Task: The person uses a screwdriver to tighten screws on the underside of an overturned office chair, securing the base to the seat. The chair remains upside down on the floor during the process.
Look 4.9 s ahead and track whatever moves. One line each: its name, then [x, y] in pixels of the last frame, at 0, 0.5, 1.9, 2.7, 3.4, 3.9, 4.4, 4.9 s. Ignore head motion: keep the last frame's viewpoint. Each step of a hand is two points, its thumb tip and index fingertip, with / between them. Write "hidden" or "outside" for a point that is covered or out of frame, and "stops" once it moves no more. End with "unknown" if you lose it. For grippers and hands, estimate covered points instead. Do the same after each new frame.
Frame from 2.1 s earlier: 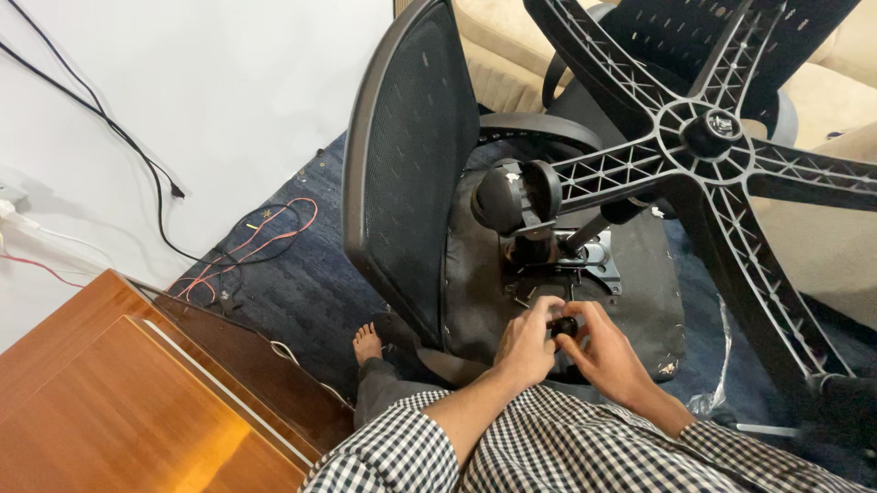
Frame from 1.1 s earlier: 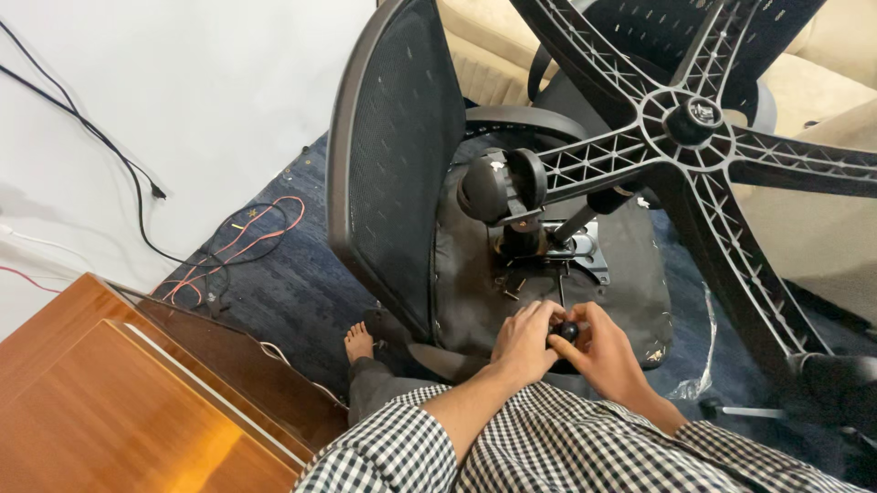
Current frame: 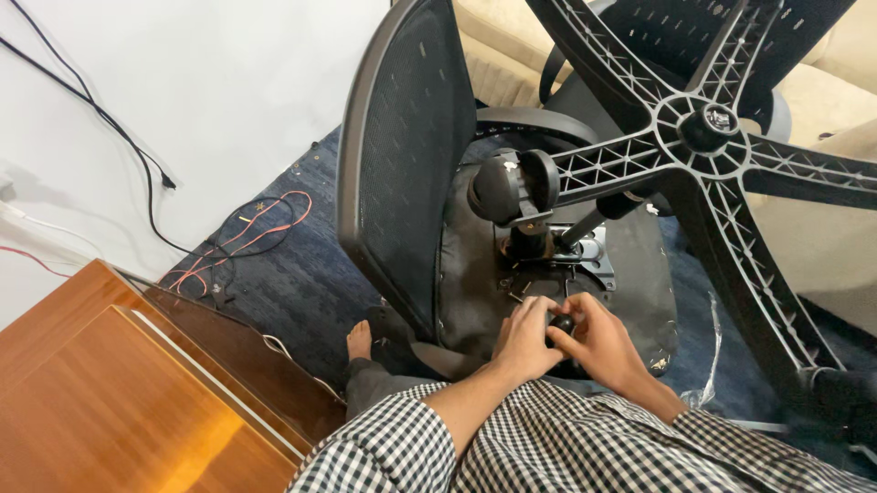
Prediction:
black-handled screwdriver: [562, 323] [557, 322] [554, 317] [553, 311] [550, 301] [554, 307] [562, 313] [559, 316]
left hand: [559, 348]/[554, 310] [544, 336]/[547, 310] [553, 333]/[548, 302] [547, 326]/[547, 296] [550, 323]/[544, 290] [551, 327]/[545, 298] stops
right hand: [552, 333]/[567, 314] [545, 335]/[554, 310] [558, 328]/[554, 302] [552, 323]/[558, 298] [548, 308]/[555, 288] [543, 318]/[563, 297] [559, 329]/[568, 297] [557, 330]/[564, 300]

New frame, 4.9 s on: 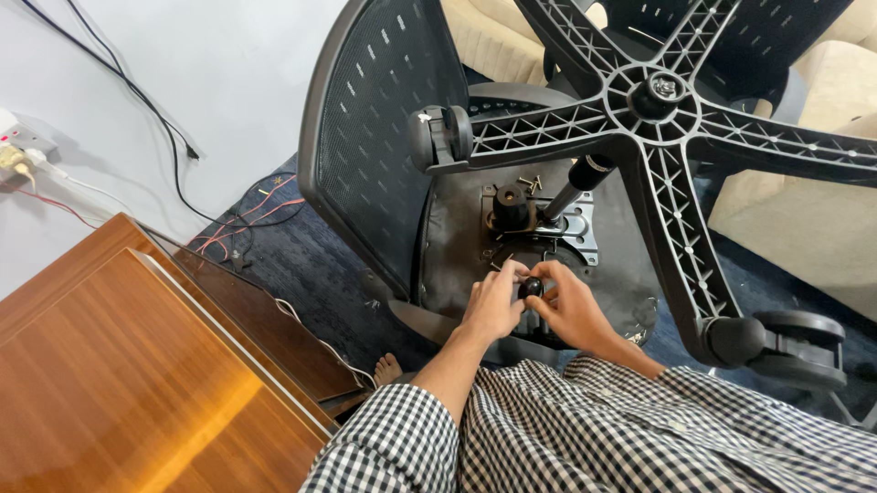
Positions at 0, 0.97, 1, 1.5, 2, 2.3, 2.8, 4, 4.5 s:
left hand: [524, 304]/[523, 272] [512, 310]/[519, 284] [511, 309]/[518, 286] [519, 309]/[530, 288] [519, 309]/[521, 284] [515, 313]/[521, 289] [520, 317]/[527, 273] stops
right hand: [527, 299]/[536, 272] [521, 307]/[535, 282] [521, 308]/[533, 282] [527, 308]/[539, 283] [527, 308]/[530, 282] [522, 311]/[530, 282] [528, 317]/[528, 288] [527, 317]/[534, 286] [528, 308]/[533, 281]

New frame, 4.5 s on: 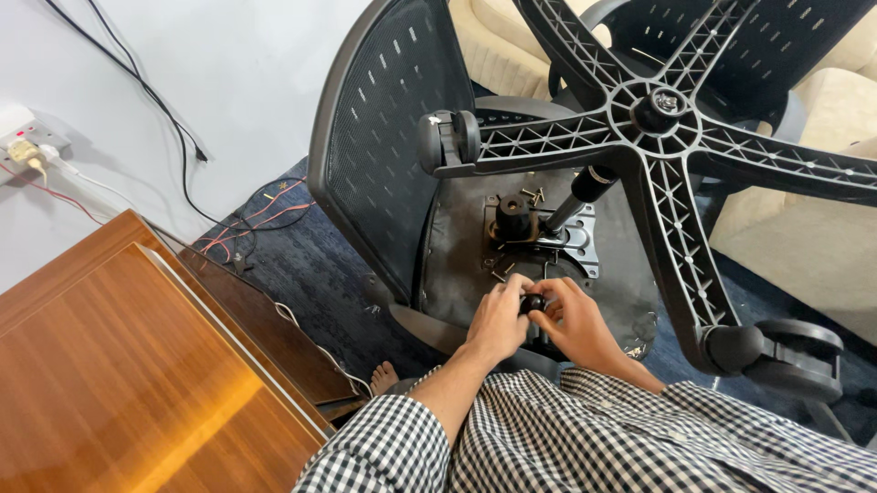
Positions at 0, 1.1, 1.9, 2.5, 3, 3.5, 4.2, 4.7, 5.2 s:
right hand: [530, 315]/[535, 289] [523, 326]/[540, 300] [529, 327]/[535, 302] [524, 332]/[543, 310] [524, 322]/[540, 300] [522, 325]/[534, 291] [522, 321]/[538, 298] [525, 321]/[532, 296] [527, 316]/[535, 291]

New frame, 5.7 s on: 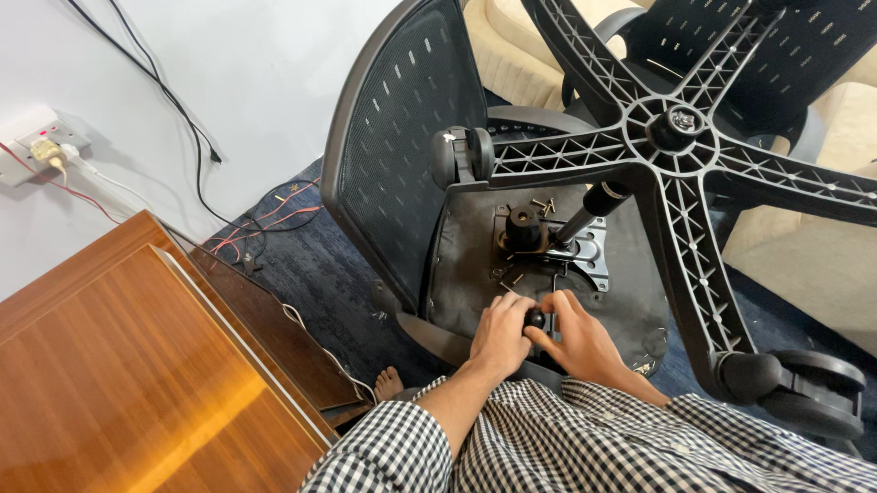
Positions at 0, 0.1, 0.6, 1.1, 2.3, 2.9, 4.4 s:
right hand: [532, 332]/[547, 307] [529, 333]/[535, 302] [531, 325]/[538, 300] [532, 329]/[539, 300] [534, 330]/[528, 302] [528, 330]/[544, 306] [524, 324]/[519, 306]

